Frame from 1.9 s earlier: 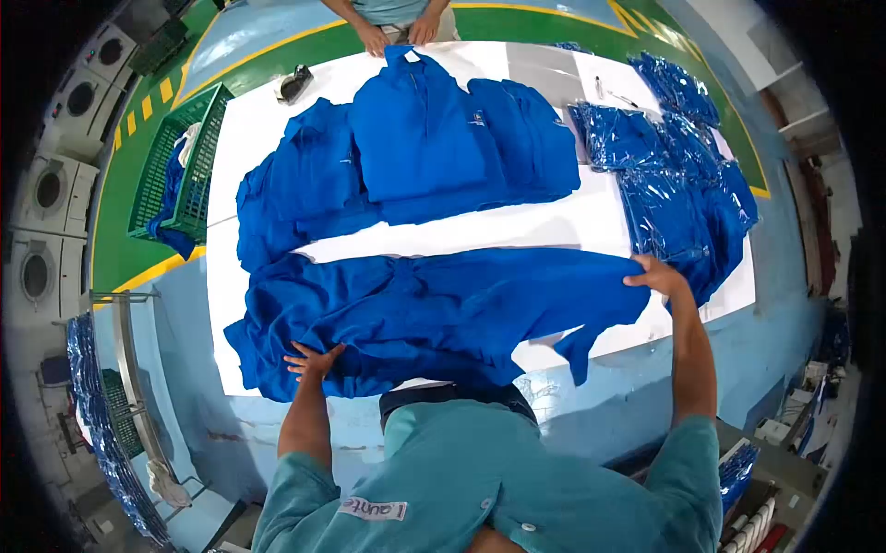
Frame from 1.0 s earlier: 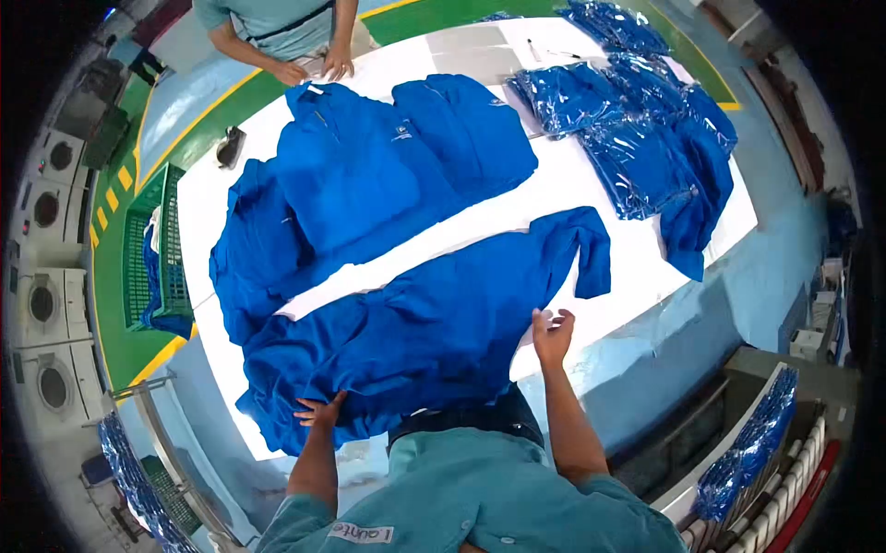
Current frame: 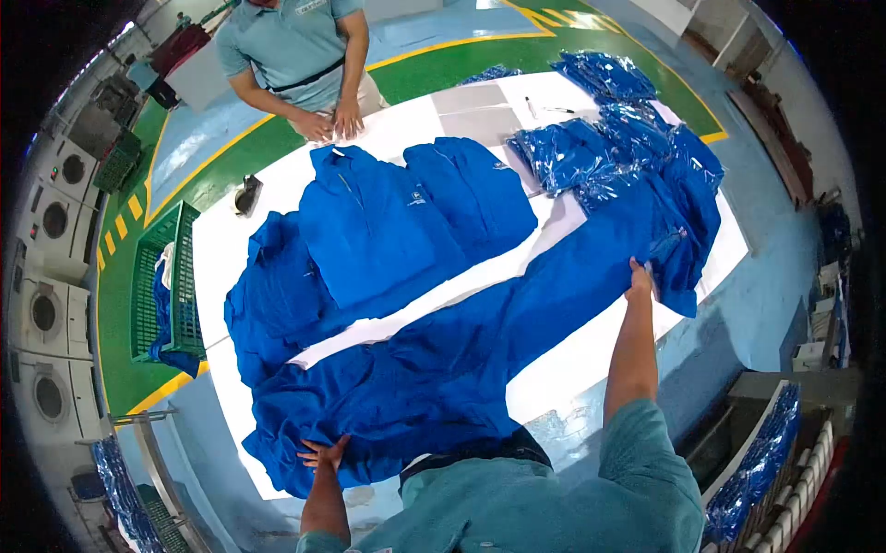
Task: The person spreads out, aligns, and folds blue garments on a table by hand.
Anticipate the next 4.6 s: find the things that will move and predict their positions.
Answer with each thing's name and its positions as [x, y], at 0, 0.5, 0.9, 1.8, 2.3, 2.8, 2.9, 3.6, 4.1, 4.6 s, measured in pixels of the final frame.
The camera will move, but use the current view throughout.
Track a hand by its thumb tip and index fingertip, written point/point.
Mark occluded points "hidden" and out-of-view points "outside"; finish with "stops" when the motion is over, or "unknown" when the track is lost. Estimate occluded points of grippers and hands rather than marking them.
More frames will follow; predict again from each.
blue coverall: [422, 376] [409, 374] [394, 372] [430, 380] [449, 381] [469, 371] [468, 362] [467, 373] [477, 380] [460, 372]
left hand: [348, 437]/[301, 441] [361, 397]/[316, 388] [329, 379]/[291, 377] [467, 364]/[464, 339] [453, 345]/[443, 323] [458, 367]/[441, 348] [468, 393]/[448, 375] [469, 427]/[418, 412] [460, 434]/[416, 415] [458, 431]/[421, 419]
right hand: [636, 257]/[633, 259] [541, 307]/[574, 281] [534, 291]/[547, 273] [530, 445]/[533, 436] [695, 390]/[694, 382] [698, 305]/[703, 280] [669, 314]/[673, 291] [639, 318]/[643, 308] [665, 274]/[663, 268] [574, 273]/[574, 260]

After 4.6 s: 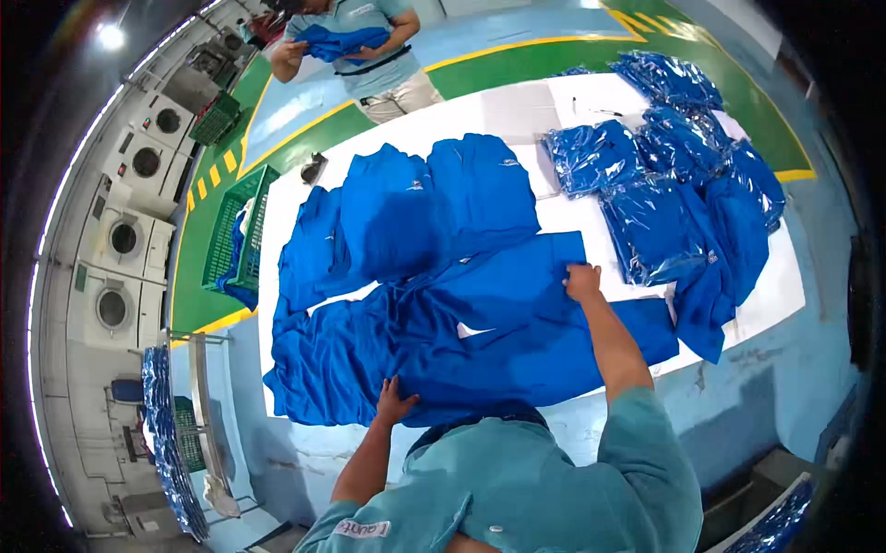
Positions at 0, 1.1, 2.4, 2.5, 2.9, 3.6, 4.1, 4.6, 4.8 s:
blue coverall: [429, 343] [407, 353] [426, 345] [402, 352] [286, 380] [315, 376] [323, 371] [312, 372] [313, 374]
left hand: [420, 397]/[395, 376] [411, 409]/[382, 385] [416, 400]/[396, 375] [409, 402]/[393, 377] [322, 427]/[328, 406] [250, 400]/[253, 396] [276, 392]/[276, 396] [252, 386]/[252, 388] [243, 398]/[243, 397]
right hand: [568, 276]/[572, 264] [582, 342]/[609, 325] [633, 335]/[634, 337] [580, 349]/[581, 348] [260, 423]/[258, 408] [380, 425]/[388, 411] [382, 423]/[380, 398] [405, 413]/[402, 407] [419, 410]/[417, 404]

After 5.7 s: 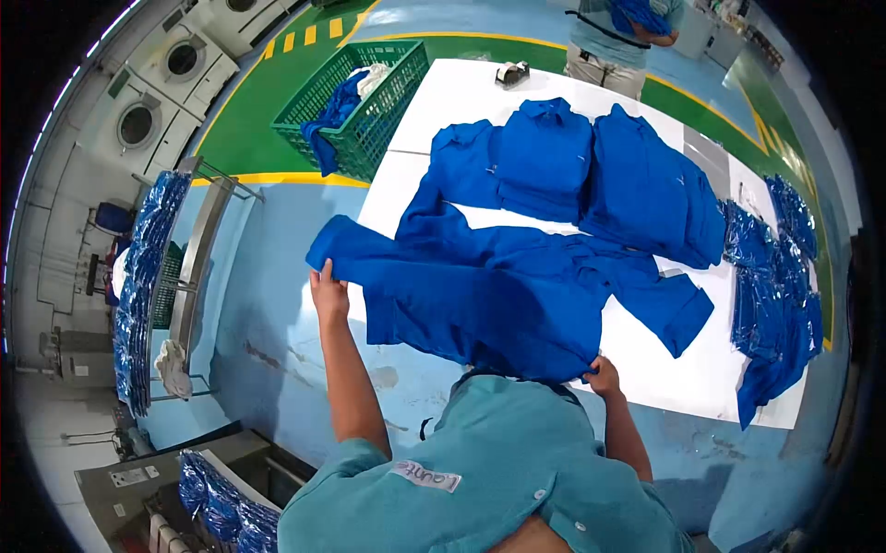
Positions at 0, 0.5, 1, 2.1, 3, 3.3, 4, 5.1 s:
blue coverall: [487, 294] [492, 300] [499, 303] [515, 299] [577, 284] [614, 295] [745, 287] [595, 305]
left hand: [332, 267]/[331, 260] [318, 288]/[327, 281] [545, 371]/[541, 360] [446, 309]/[433, 305] [590, 285]/[575, 247] [639, 309]/[630, 260] [640, 256]/[640, 263] [464, 212]/[465, 214]
right hand: [588, 377]/[594, 370] [589, 379]/[593, 372] [589, 379]/[592, 372] [629, 351]/[634, 352] [754, 362]/[754, 350] [787, 380]/[790, 369] [770, 235]/[761, 211] [668, 338]/[683, 332]

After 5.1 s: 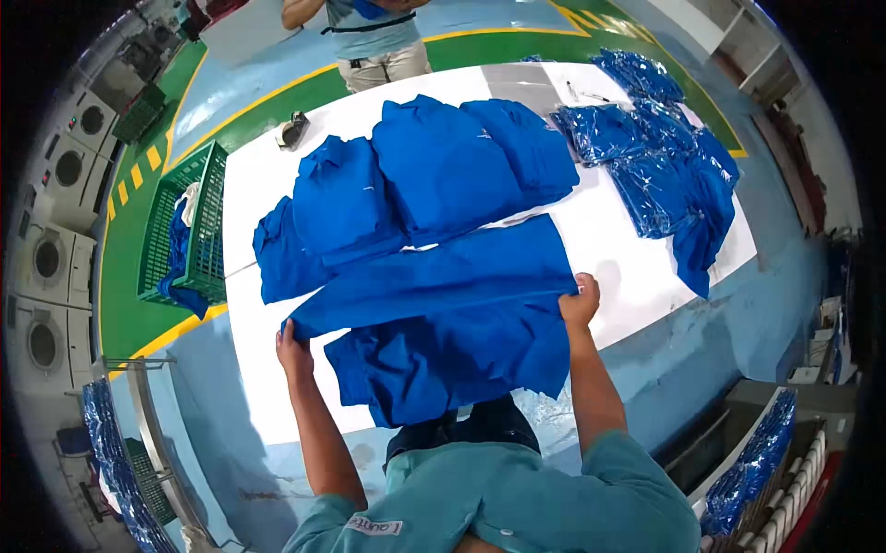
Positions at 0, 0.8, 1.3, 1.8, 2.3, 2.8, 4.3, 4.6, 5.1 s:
blue coverall: [457, 325] [439, 316] [460, 308] [468, 306] [463, 317] [460, 320] [463, 314] [465, 308] [461, 306]
left hand: [287, 323]/[293, 320] [363, 306]/[352, 284] [538, 311]/[532, 275] [440, 333]/[434, 331] [457, 333]/[442, 339] [412, 397]/[406, 408] [413, 330]/[400, 328] [435, 278]/[419, 283] [372, 265]/[373, 280]
right hand: [560, 295]/[573, 279] [511, 312]/[514, 307] [538, 338]/[540, 331] [536, 354]/[542, 345] [509, 389]/[505, 373] [544, 359]/[557, 344] [538, 337]/[556, 310] [527, 303]/[542, 273] [529, 306]/[539, 276]

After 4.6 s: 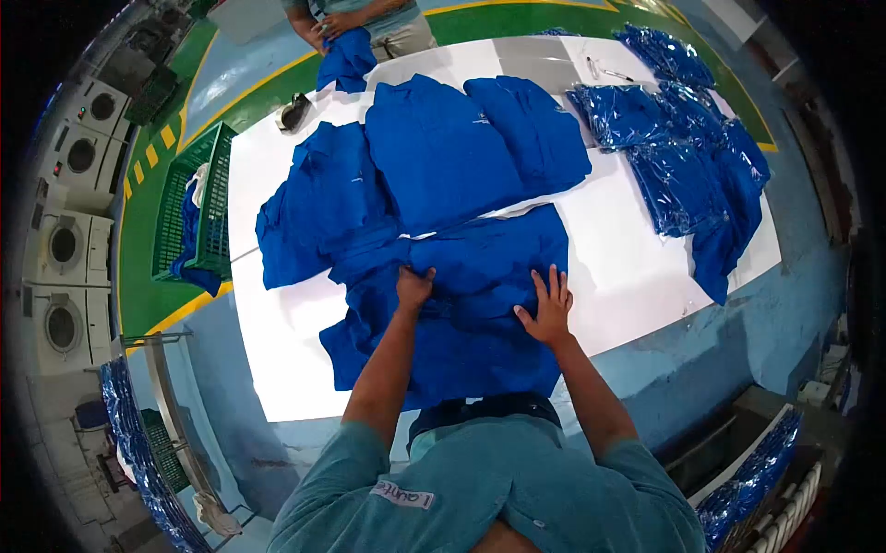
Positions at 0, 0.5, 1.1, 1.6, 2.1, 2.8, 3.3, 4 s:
blue coverall: [457, 304] [452, 303] [440, 313] [435, 322] [427, 328] [428, 325] [443, 313] [509, 289]
left hand: [430, 269]/[414, 273] [363, 257]/[365, 272] [370, 286]/[350, 271] [391, 356]/[385, 352] [378, 366]/[382, 377] [362, 362]/[346, 356] [356, 295]/[344, 294] [441, 278]/[427, 258]
right hand: [520, 305]/[539, 274] [524, 307]/[538, 275] [526, 309]/[537, 281] [529, 333]/[540, 308] [528, 358]/[545, 335] [519, 342]/[537, 324] [521, 241]/[532, 239] [591, 205]/[599, 209]

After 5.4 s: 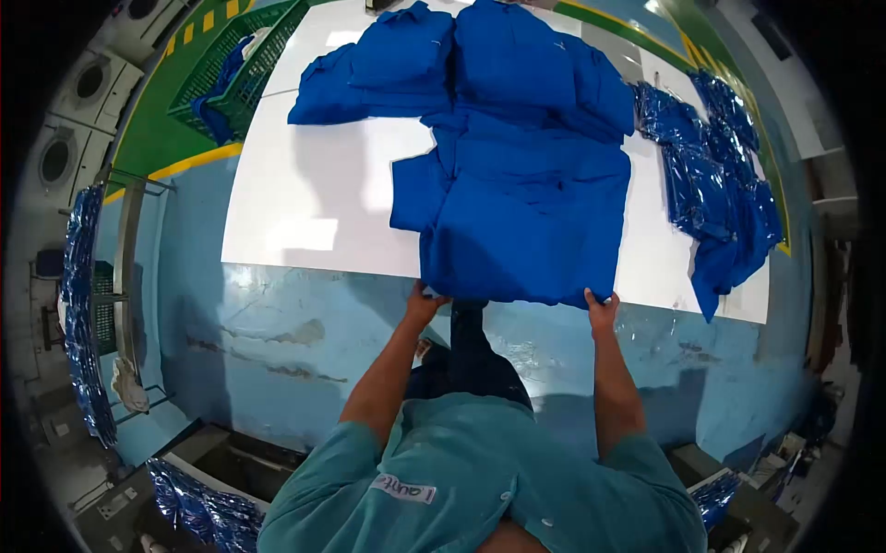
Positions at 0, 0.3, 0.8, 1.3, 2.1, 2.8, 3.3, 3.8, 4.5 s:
blue coverall: [519, 214] [523, 217] [526, 226] [541, 200] [544, 179] [545, 177] [549, 172] [538, 180] [535, 190]
left hand: [440, 289]/[432, 284] [451, 318]/[448, 308] [442, 318]/[454, 330] [438, 217]/[451, 223] [483, 181]/[464, 170] [459, 162]/[458, 157] [471, 156]/[475, 156] [457, 227]/[449, 209] [455, 121]/[442, 116]
right hand: [592, 288]/[609, 287] [594, 297]/[599, 296] [598, 302]/[597, 301] [621, 263]/[614, 261] [601, 230]/[610, 210] [628, 222]/[630, 219] [517, 195]/[506, 197] [536, 224]/[534, 201] [613, 158]/[613, 143]

